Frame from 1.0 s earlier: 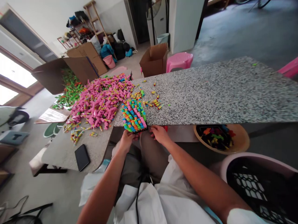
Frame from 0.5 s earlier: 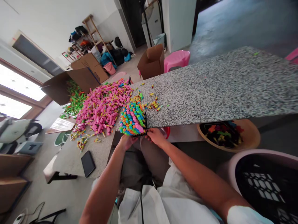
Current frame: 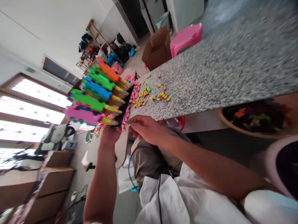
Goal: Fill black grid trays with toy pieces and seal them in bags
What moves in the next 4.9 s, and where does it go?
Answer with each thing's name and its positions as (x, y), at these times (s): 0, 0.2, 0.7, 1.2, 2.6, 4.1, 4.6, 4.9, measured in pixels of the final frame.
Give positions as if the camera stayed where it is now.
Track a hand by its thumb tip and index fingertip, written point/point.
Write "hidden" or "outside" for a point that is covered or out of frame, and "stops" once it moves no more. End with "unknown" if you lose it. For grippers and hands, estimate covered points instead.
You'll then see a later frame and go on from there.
black grid tray filled with colorful toys: (100, 95) (43, 79) (37, 98) (49, 100) (129, 113) (142, 109) stops
clear plastic bag: hidden hidden hidden hidden hidden (170, 127) (189, 125) (186, 125)
left hand: (115, 119)/(114, 116) (88, 113)/(91, 108) (86, 123)/(88, 119) (91, 123)/(94, 121) (134, 126)/(135, 126) (141, 125)/(141, 124) (145, 143)/(148, 143) (151, 139)/(155, 139)
right hand: (132, 124)/(128, 126) (119, 116)/(113, 117) (97, 114)/(86, 105) (101, 115)/(92, 108) (148, 125)/(147, 124) (174, 122)/(174, 122) (210, 124)/(209, 128) unknown

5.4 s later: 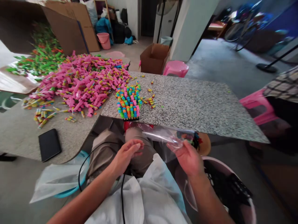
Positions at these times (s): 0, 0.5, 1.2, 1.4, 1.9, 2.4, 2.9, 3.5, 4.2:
black grid tray filled with colorful toys: (129, 103) (129, 103) (129, 103) (129, 103) (129, 103) (129, 103) (129, 103) (134, 108) (147, 115)
clear plastic bag: (161, 135) (202, 129) (146, 149) (165, 148) (160, 157) (200, 126) (61, 46) (87, 95) (116, 99)
left hand: (140, 144)/(142, 144) (160, 135)/(160, 135) (113, 143)/(113, 142) (112, 138)/(109, 132) (158, 152)/(158, 151) outside/(163, 223) (46, 79)/(51, 87) (85, 101)/(90, 107) (108, 110)/(110, 113)
right hand: (185, 141)/(178, 139) (225, 155)/(220, 151) (182, 147)/(180, 149) (199, 151)/(200, 156) (160, 160)/(167, 169) (226, 114)/(223, 127) (145, 119)/(144, 117) (140, 126)/(140, 124) (151, 133)/(154, 131)

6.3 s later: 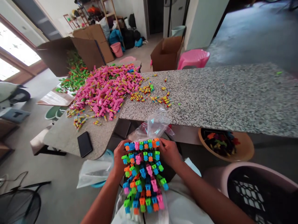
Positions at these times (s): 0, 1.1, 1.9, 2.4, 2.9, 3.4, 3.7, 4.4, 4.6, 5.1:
black grid tray filled with colorful toys: (144, 174) (138, 158) (135, 156) (140, 157) (137, 161) (138, 162) (138, 162) (138, 166) (137, 163) (134, 165)
clear plastic bag: (153, 128) (147, 111) (144, 102) (140, 104) (138, 102) (151, 114) (155, 117) (152, 116) (153, 116) (147, 118)
left hand: (133, 150)/(132, 144) (127, 154)/(129, 151) (123, 166)/(127, 165) (123, 161)/(125, 162) (123, 165)/(123, 164) (137, 143)/(138, 136) (139, 142)/(140, 139) (131, 143)/(131, 138) (130, 141)/(131, 137) (125, 151)/(129, 148)
right hand: (157, 140)/(159, 150) (165, 149)/(165, 147) (164, 159)/(165, 161) (165, 157)/(166, 160) (163, 161)/(161, 163) (161, 157)/(160, 159) (161, 157)/(162, 159) (159, 153)/(157, 149) (160, 151)/(158, 149) (162, 154)/(158, 151)

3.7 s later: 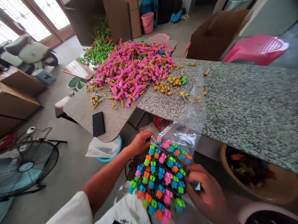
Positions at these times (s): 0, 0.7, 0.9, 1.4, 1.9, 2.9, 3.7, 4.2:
black grid tray filled with colorful toys: (159, 176) (160, 179) (161, 177) (161, 187) (163, 194) (158, 183) (157, 184) (160, 185)
clear plastic bag: (187, 121) (186, 119) (190, 121) (184, 124) (200, 109) (187, 105) (188, 128) (205, 112)
left hand: (155, 141)/(157, 139) (148, 142)/(149, 136) (149, 140)/(151, 136) (145, 155)/(151, 154) (139, 174)/(145, 179) (136, 173)/(138, 175) (132, 189)/(134, 190) (134, 184)/(135, 188)
right hand: (187, 177)/(189, 182) (185, 171)/(183, 164) (189, 169)/(186, 165) (194, 177)/(190, 173) (196, 200)/(197, 202) (187, 193)/(185, 194) (181, 194)/(180, 195) (185, 196)/(184, 200)

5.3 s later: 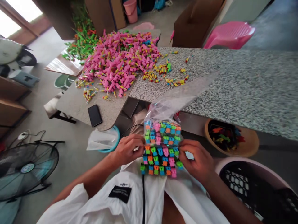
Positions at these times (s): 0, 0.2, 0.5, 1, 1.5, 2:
black grid tray filled with colorful toys: (162, 149) (161, 148) (160, 146) (159, 141) (154, 137) (153, 140)
clear plastic bag: (172, 106) (170, 104) (167, 103) (157, 99) (151, 99) (154, 98)
left hand: (142, 145)/(144, 147) (142, 143)/(145, 140) (142, 145)/(144, 143) (143, 140)/(146, 139) (137, 136)/(140, 135) (136, 137)/(140, 136)
right hand: (181, 149)/(180, 150) (179, 146)/(178, 143) (178, 145)/(175, 143) (177, 138)/(173, 134) (168, 129)/(164, 129) (168, 132)/(168, 133)

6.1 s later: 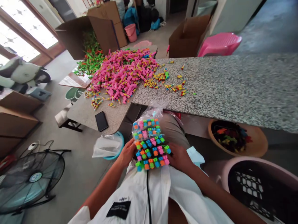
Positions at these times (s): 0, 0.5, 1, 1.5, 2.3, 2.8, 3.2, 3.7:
black grid tray filled with colorful toys: (150, 146) (157, 139) (155, 139) (153, 144) (152, 143) (151, 141) (148, 143) (149, 145)
clear plastic bag: (150, 118) (152, 114) (154, 113) (153, 112) (151, 110) (150, 110) (148, 111) (148, 108)
left hand: (139, 142)/(141, 141) (138, 143)/(139, 137) (139, 140)/(141, 137) (137, 141)/(137, 144) (139, 143)/(138, 140) (136, 138)/(136, 137) (133, 149)/(135, 148) (132, 161)/(135, 160)
right hand: (164, 150)/(164, 153) (169, 134)/(165, 127) (169, 136)/(168, 136) (168, 144)/(167, 142) (167, 145)/(164, 143) (165, 145)/(164, 142) (165, 150)/(163, 149) (167, 158)/(167, 159)

